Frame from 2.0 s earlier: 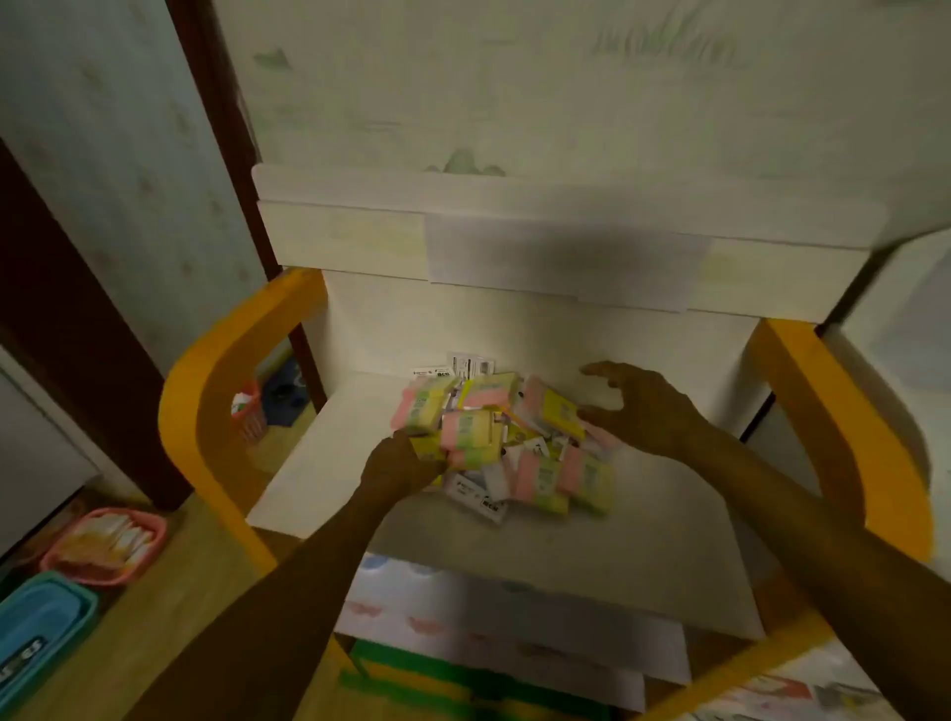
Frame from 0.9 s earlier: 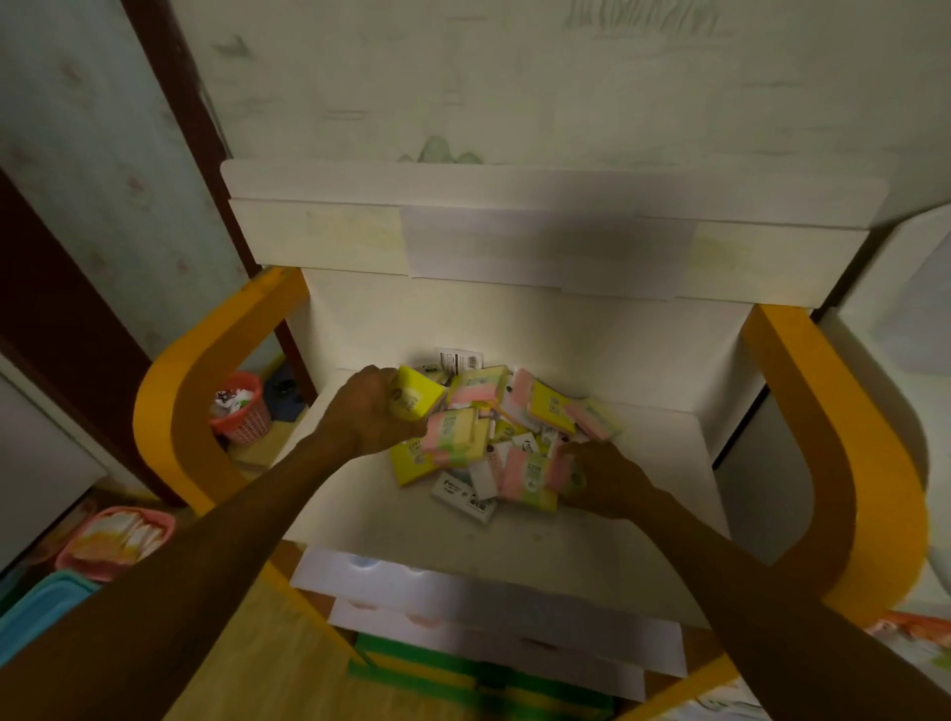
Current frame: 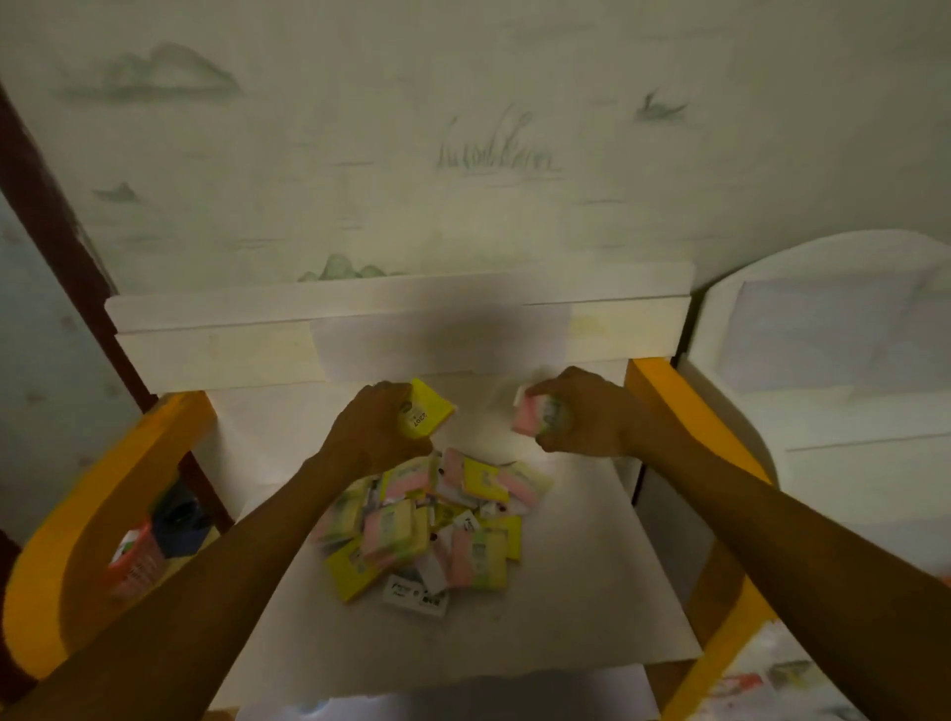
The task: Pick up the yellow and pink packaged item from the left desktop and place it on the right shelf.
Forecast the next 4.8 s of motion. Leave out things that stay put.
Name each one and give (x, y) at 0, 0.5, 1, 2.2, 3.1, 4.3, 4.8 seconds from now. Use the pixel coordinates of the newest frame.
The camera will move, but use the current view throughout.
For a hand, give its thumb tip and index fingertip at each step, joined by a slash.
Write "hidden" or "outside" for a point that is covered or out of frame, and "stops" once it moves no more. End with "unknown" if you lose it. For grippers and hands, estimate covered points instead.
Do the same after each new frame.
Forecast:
flat yellow packet: (426, 409) (584, 359) (836, 408) (800, 472) (780, 472) (764, 468) (764, 468)
pink and yellow pack: (536, 413) (731, 381) outside (931, 443) (865, 456) (854, 461) (854, 461)
left hand: (431, 444)/(409, 389) (601, 398)/(573, 329) (888, 461)/(838, 373) (835, 488)/(807, 440) (814, 486)/(790, 442) (885, 422)/(840, 375) (863, 398)/(809, 349)
right hand: (535, 444)/(527, 388) (730, 418)/(722, 352) outside outside/(931, 419) (904, 463)/(870, 436) outside/(919, 360) (925, 387)/(881, 347)

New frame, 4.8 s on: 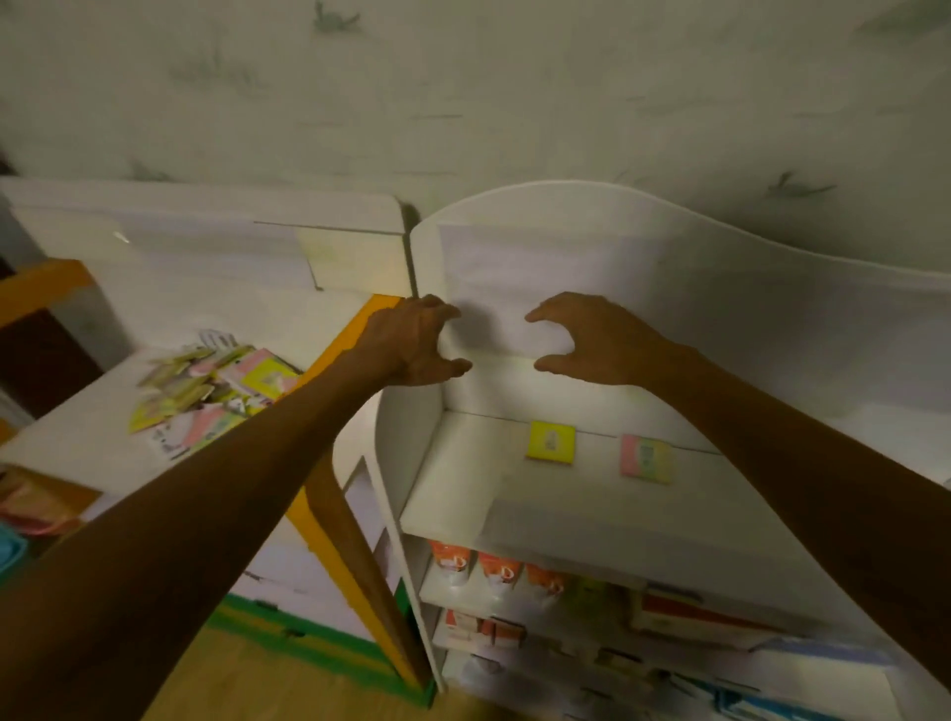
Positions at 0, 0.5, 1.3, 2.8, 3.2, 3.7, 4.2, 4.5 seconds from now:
pink and yellow pack: hidden hidden (180, 370) (180, 370) (214, 371) (206, 361) (219, 312) (241, 299)
pink and yellow pack: hidden hidden (216, 435) (216, 435) (208, 434) (206, 418) (210, 324) (222, 313)
left hand: (471, 361)/(457, 303) (132, 396)/(127, 334) (21, 419)/(20, 380) (158, 382)/(167, 362) (133, 374)/(154, 342) (124, 367)/(146, 335) (128, 317)/(151, 275) (140, 312)/(171, 266)
right hand: (536, 363)/(529, 314) (204, 379)/(212, 325) (99, 370)/(111, 333) (178, 405)/(206, 376) (176, 450)/(205, 401) (184, 431)/(203, 380) (184, 346)/(205, 291) (198, 337)/(215, 280)

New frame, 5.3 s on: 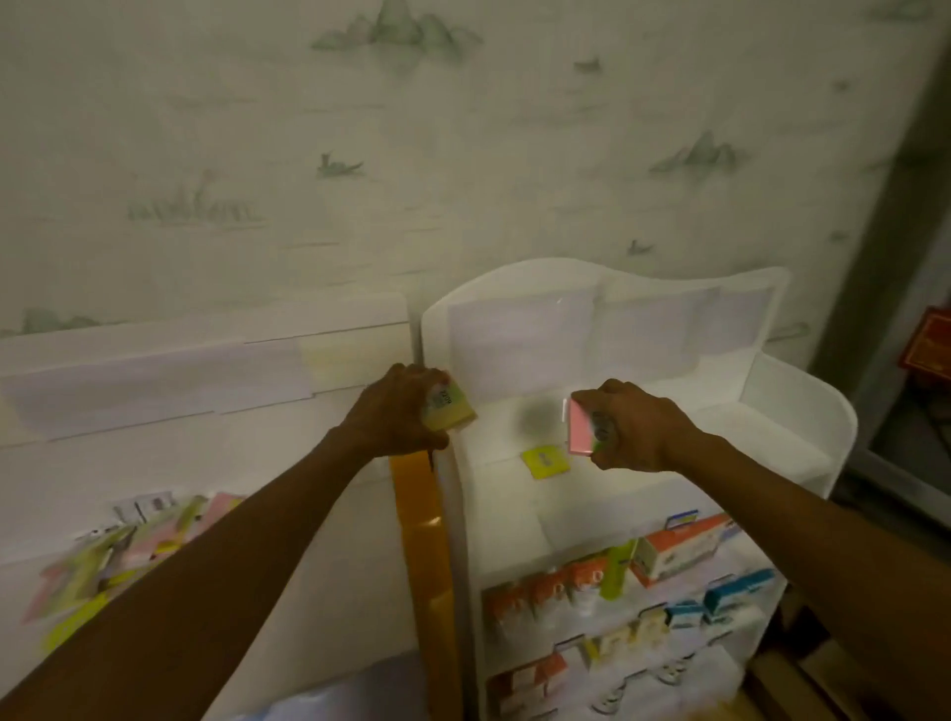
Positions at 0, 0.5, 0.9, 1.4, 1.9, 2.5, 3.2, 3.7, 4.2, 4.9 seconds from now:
pink and yellow pack: (446, 406) (558, 411) (558, 420) (540, 441) (549, 451) (584, 435) (611, 434) stops
pink and yellow pack: (587, 427) (673, 422) (654, 407) (620, 425) (612, 437) (635, 432) (635, 432) (635, 432) (635, 432) hidden
left hand: (450, 441)/(447, 374) (568, 430)/(562, 382) (576, 429)/(563, 386) (574, 441)/(551, 406) (587, 451)/(561, 417) (622, 437)/(588, 412) (643, 428)/(619, 410) (642, 414)/(607, 395) (573, 392)/(544, 359) (234, 572)/(159, 530)
right hand: (592, 455)/(573, 392) (678, 443)/(659, 394) (663, 427)/(639, 386) (635, 441)/(611, 411) (616, 451)/(602, 430) (652, 420)/(633, 400) (718, 404)/(699, 383) (705, 393)/(679, 372) (630, 375)/(600, 355) (395, 459)/(353, 422)

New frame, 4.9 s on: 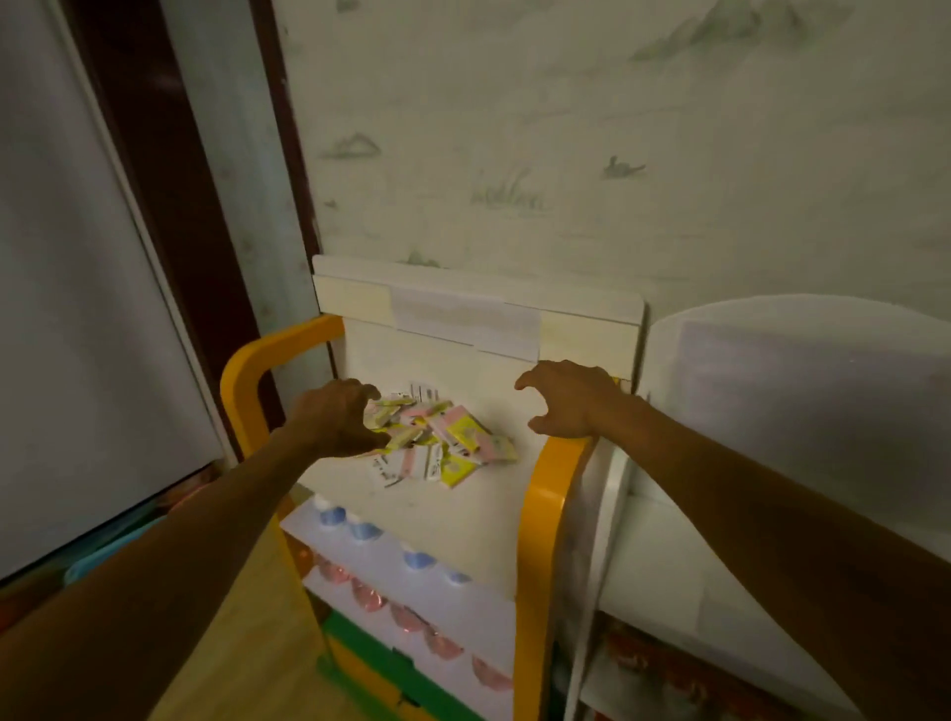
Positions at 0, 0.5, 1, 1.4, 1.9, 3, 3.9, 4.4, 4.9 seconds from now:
pink and yellow pack: hidden (374, 412) (374, 412) (374, 412) (387, 398) (368, 365) (390, 347) (438, 334) (563, 375)
pink and yellow pack: hidden (394, 439) (394, 439) (394, 439) (394, 439) (393, 438) (448, 393) (526, 368) (721, 467)
left hand: (396, 431)/(381, 388) (342, 409)/(332, 378) (362, 381)/(359, 355) (371, 385)/(371, 368) (398, 399)/(387, 394) (372, 380)/(365, 368) (392, 361)/(397, 343) (442, 350)/(446, 330) (568, 397)/(565, 361)
right hand: (526, 422)/(513, 380) (434, 392)/(425, 362) (427, 383)/(427, 358) (420, 388)/(430, 367) (426, 420)/(440, 397) (365, 437)/(390, 409) (425, 397)/(444, 369) (498, 379)/(521, 344) (690, 488)/(721, 434)

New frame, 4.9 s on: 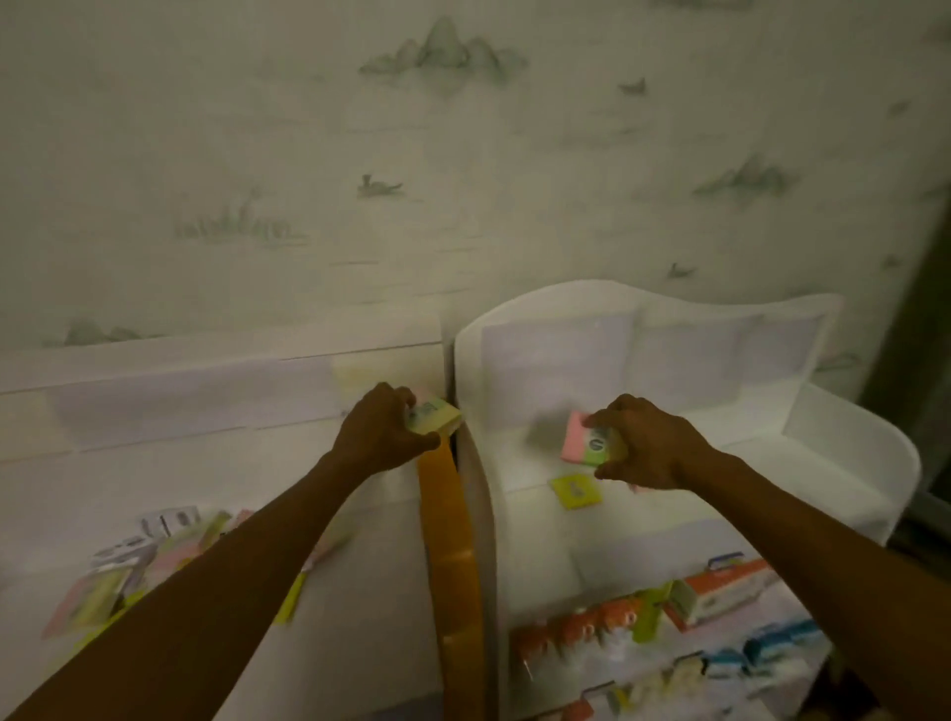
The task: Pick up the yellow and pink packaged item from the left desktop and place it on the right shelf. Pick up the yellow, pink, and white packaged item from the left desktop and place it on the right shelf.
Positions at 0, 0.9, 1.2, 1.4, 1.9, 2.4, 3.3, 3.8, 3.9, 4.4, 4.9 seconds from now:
pink and yellow pack: (432, 416) (578, 436) (574, 451) (574, 462) (582, 480) (613, 459) (641, 461) stops
pink and yellow pack: (590, 440) (675, 436) (662, 440) (654, 453) (643, 467) (659, 458) (687, 453) (705, 449) (705, 449) hidden hidden
left hand: (441, 438)/(412, 400) (597, 446)/(572, 415) (604, 463)/(570, 436) (609, 471)/(575, 451) (624, 486)/(586, 463) (660, 458)/(620, 447) (702, 461)/(629, 439) (660, 435)/(623, 399) (644, 421)/(608, 384) (497, 462)/(442, 412) (246, 632)/(159, 577)
right hand: (591, 471)/(584, 413) (689, 453)/(669, 416) (678, 457)/(657, 423) (673, 466)/(652, 433) (668, 477)/(649, 458) (687, 461)/(667, 439) (763, 432)/(745, 415) (709, 418)/(679, 400) (692, 410)/(662, 390) (558, 413)/(526, 389) (369, 499)/(335, 459)

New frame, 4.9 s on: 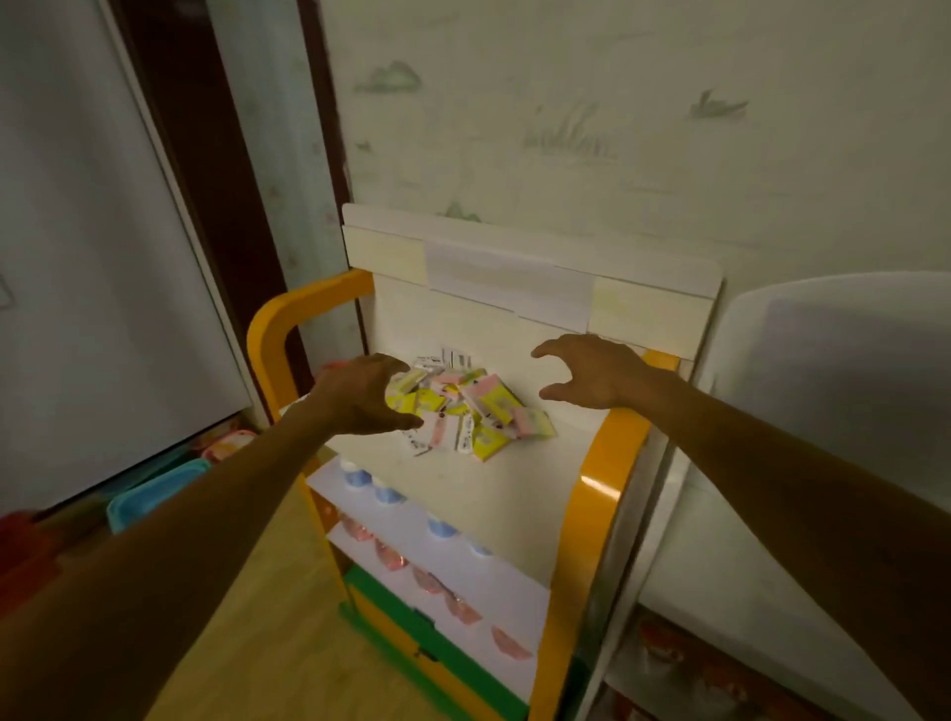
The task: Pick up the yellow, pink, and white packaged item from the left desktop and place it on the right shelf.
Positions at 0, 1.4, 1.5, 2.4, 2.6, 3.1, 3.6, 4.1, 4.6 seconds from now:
pink and yellow pack: hidden (405, 366) (406, 368) (384, 343) (386, 344) (388, 348) (404, 333) (466, 309) (686, 387)
white pack with pink stripe: (449, 433) (449, 433) (449, 433) (432, 431) (429, 429) (433, 431) (461, 403) (552, 348) (852, 503)
left hand: (426, 418)/(407, 362) (419, 379)/(405, 368) (419, 381)/(405, 367) (391, 354)/(386, 341) (391, 355)/(388, 340) (392, 360)/(395, 340) (406, 348)/(413, 324) (468, 327)/(476, 292) (697, 414)/(699, 361)
right hand: (537, 389)/(531, 349) (464, 376)/(476, 354) (466, 383)/(478, 359) (408, 436)/(429, 400) (396, 425)/(433, 404) (403, 429)/(434, 415) (431, 405)/(457, 380) (518, 363)/(540, 319) (814, 538)/(838, 457)

